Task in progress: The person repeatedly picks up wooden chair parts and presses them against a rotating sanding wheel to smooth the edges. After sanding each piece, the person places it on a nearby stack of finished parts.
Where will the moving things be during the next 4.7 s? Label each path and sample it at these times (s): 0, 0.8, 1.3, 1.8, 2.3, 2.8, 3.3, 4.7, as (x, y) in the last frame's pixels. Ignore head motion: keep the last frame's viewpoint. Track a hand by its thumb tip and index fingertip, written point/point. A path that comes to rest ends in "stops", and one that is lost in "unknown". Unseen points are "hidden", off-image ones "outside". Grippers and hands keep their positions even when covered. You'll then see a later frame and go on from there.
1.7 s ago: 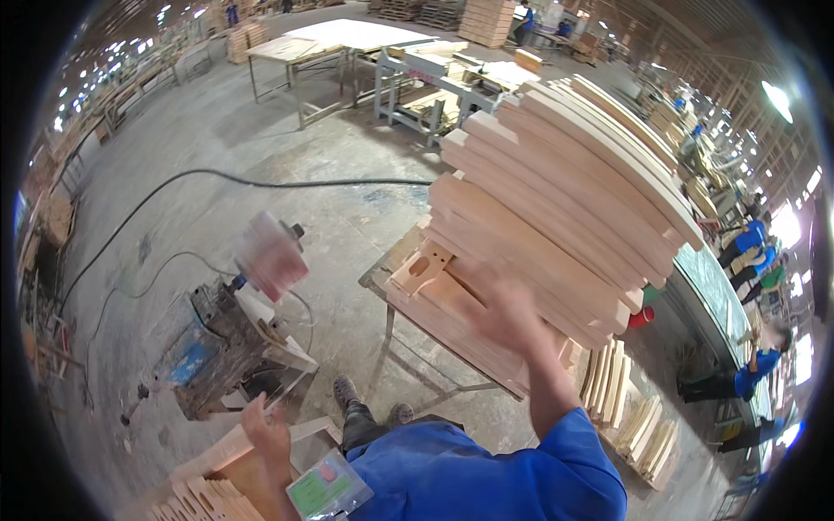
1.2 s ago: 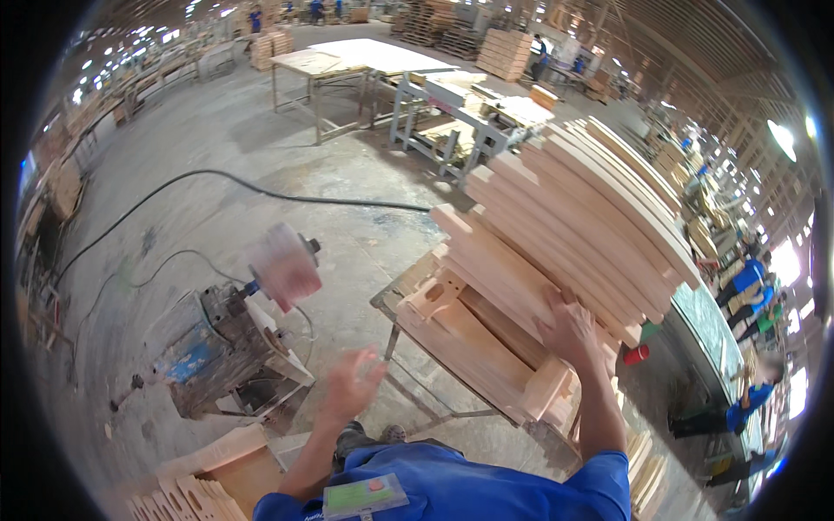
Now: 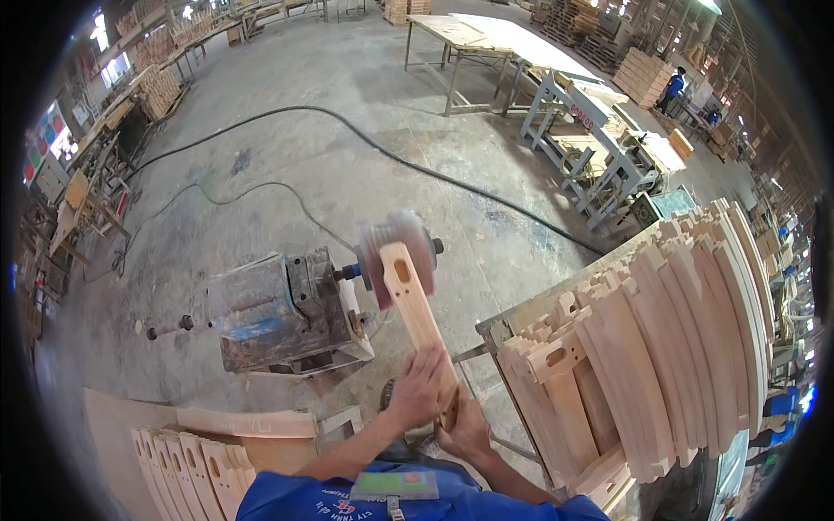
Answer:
curved wooden chair slat with slots: (422, 328) (405, 258) (418, 296) (438, 343) (432, 312) (438, 334) (428, 333) (413, 287)
left hand: (450, 384)/(442, 352) (420, 296)/(416, 267) (457, 309)/(450, 278) (439, 356)/(414, 332) (430, 312)/(414, 292) (437, 316)/(445, 299) (414, 308)/(392, 294) (446, 299)/(436, 268)
right hand: (442, 419)/(463, 379) (418, 342)/(441, 299) (455, 347)/(422, 351) (456, 439)/(471, 401) (457, 409)/(458, 375) (453, 412)/(456, 375) (447, 413)/(441, 384) (444, 337)/(414, 331)

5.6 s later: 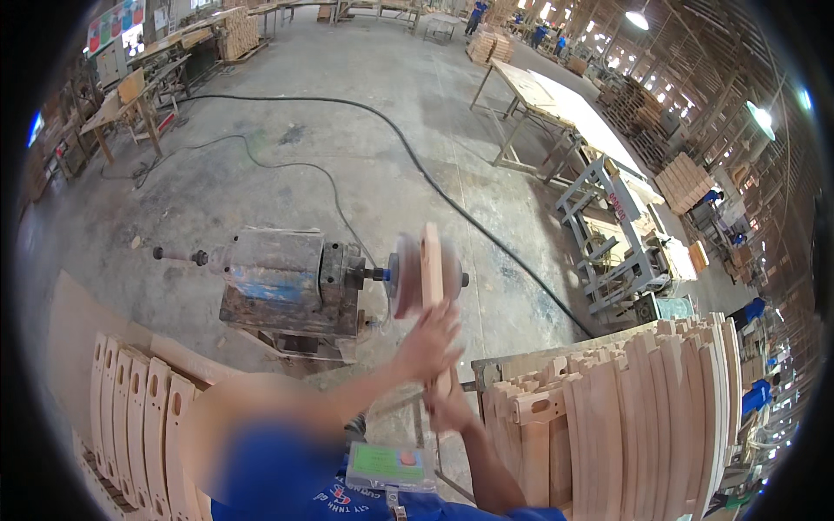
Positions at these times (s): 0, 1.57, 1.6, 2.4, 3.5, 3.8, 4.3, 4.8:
curved wooden chair slat with slots: (437, 319) (443, 340) (442, 339) (432, 354) (211, 479) (218, 479) (213, 481) (230, 480)
left hand: (460, 349)/(458, 320) (450, 338)/(455, 315) (450, 338)/(458, 317) (445, 325)/(450, 298) (237, 478)/(205, 449) (236, 476)/(216, 460) (237, 479)/(220, 466) (253, 491)/(239, 472)
right hand: (421, 397)/(433, 364) (439, 426)/(457, 391) (438, 427)/(459, 390) (428, 436)/(440, 402) (399, 473)/(396, 445) (388, 479)/(383, 449) (348, 477)/(341, 455) (246, 438)/(257, 445)

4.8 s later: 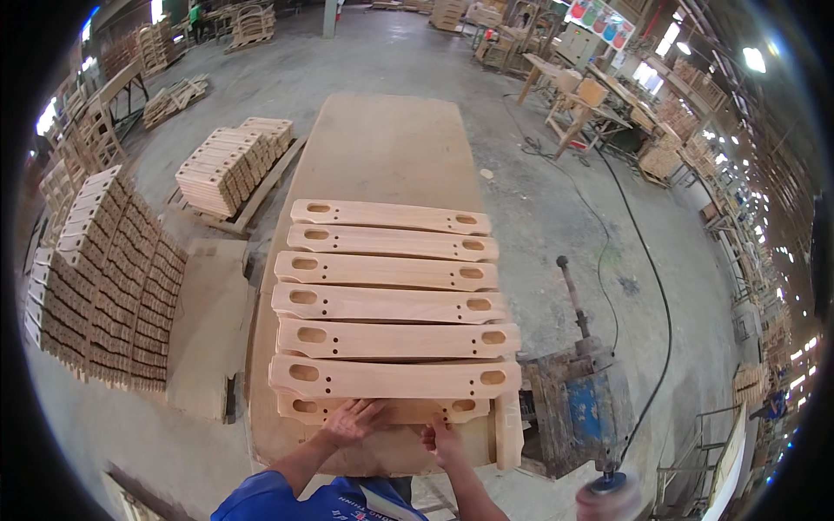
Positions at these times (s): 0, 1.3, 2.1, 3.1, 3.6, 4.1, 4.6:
curved wooden chair slat with slots: (386, 412) (410, 310) hidden (451, 336) stops
curved wooden chair slat with slots: hidden hidden hidden outside outside outside (599, 520)
left hand: (373, 430)/(393, 414) (398, 314)/(402, 296) outside outside outside outside outside
right hand: (431, 413)/(425, 424) (445, 433)/(439, 430) unknown

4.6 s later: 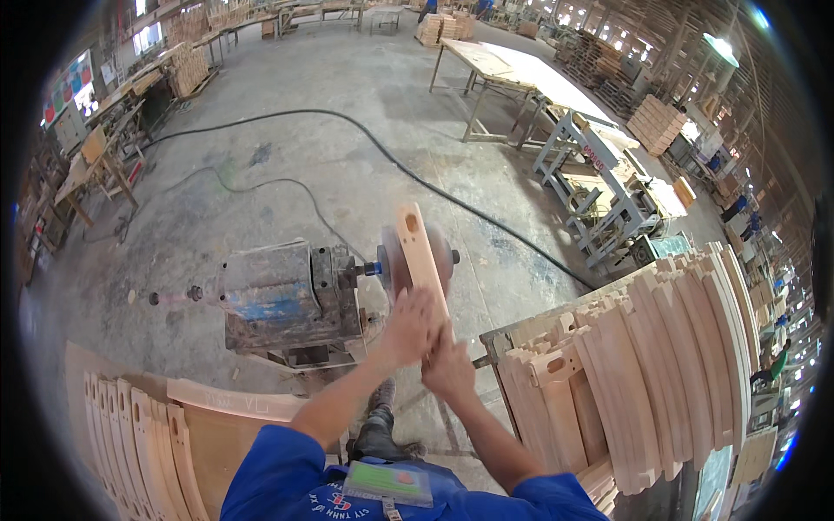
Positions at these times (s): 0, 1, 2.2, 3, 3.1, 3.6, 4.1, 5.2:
curved wooden chair slat with slots: (429, 289) (444, 336) (435, 341) (431, 339) (437, 319) (431, 314) (428, 272) (422, 260)
left hand: (435, 328)/(431, 297) (441, 322)/(418, 303) (433, 318)/(410, 292) (424, 358)/(463, 346) (427, 333)/(458, 304) (457, 341)/(452, 305) (444, 297)/(435, 264) (434, 284)/(425, 256)
right hand: (428, 357)/(450, 321) (446, 418)/(462, 377) (435, 424)/(439, 388) (480, 419)/(443, 408) (468, 402)/(438, 384) (452, 398)/(428, 384) (449, 345)/(452, 302) (444, 336)/(442, 292)

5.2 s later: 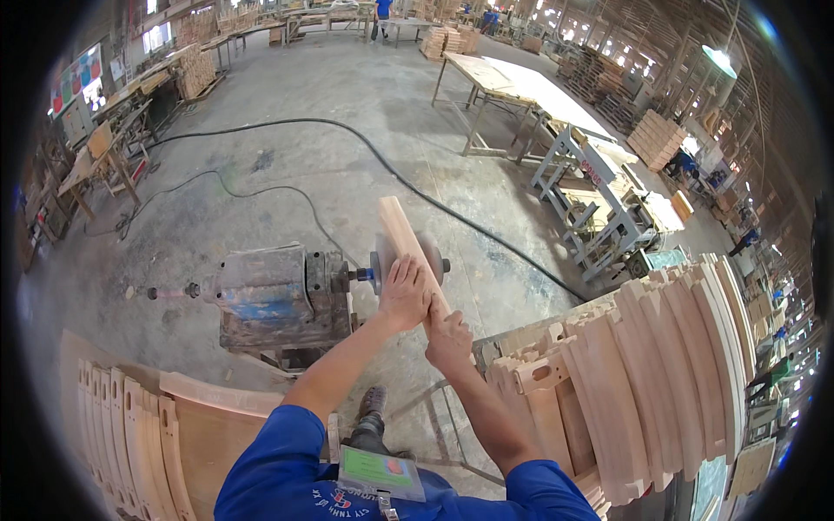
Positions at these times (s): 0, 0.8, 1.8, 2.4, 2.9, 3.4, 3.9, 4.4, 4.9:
curved wooden chair slat with slots: (416, 267) (439, 332) (389, 340) (186, 472) (171, 473) (173, 458) (176, 443) stops
curved wooden chair slat with slots: hidden hidden hidden hidden hidden (618, 410) (535, 421) (447, 343) (419, 281)
left hand: (428, 292)/(421, 266) (452, 330)/(452, 309) (401, 334)/(384, 321) (213, 463)/(186, 440) (190, 423)/(175, 413) (449, 421)/(455, 409) (545, 408)/(518, 368) (446, 317)/(416, 296) (441, 285)/(433, 258)
right hand: (436, 343)/(436, 300) (454, 412)/(469, 375) (404, 428)/(432, 383) (413, 468)/(405, 436) (447, 469)/(449, 439) (613, 452)/(646, 432) (531, 464)/(536, 441) (470, 426)/(437, 419) (439, 328)/(414, 319)

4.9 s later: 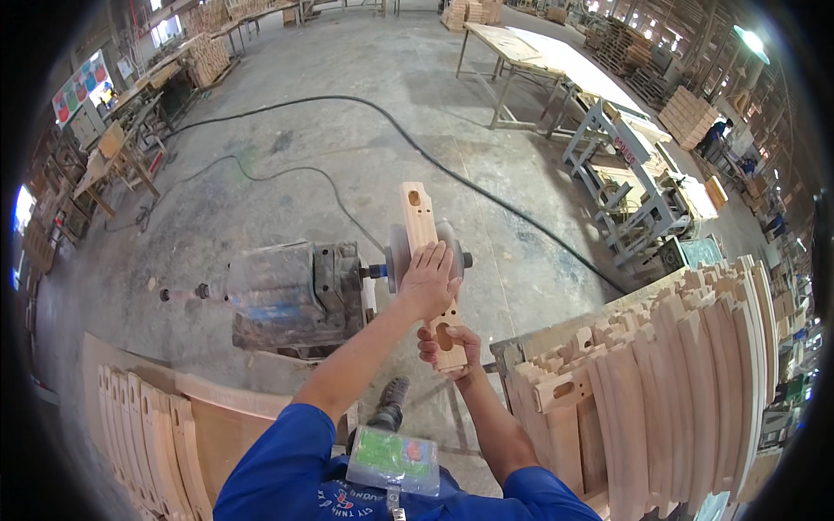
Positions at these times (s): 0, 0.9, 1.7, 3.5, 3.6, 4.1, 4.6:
curved wooden chair slat with slots: (433, 280) (440, 334) (448, 306) (447, 346) (448, 346) (448, 347) (428, 347)
left hand: (457, 283)/(448, 252) (459, 383)/(460, 352) (464, 325)/(463, 295) (471, 325)/(472, 316) (471, 323)/(473, 315) (470, 323)/(472, 313) (445, 342)/(428, 325)
right hand: (453, 334)/(426, 322) (451, 429)/(452, 390) (443, 386)/(453, 351) (446, 417)/(462, 377) (441, 419)/(457, 380) (443, 419)/(458, 380) (428, 430)/(440, 389)

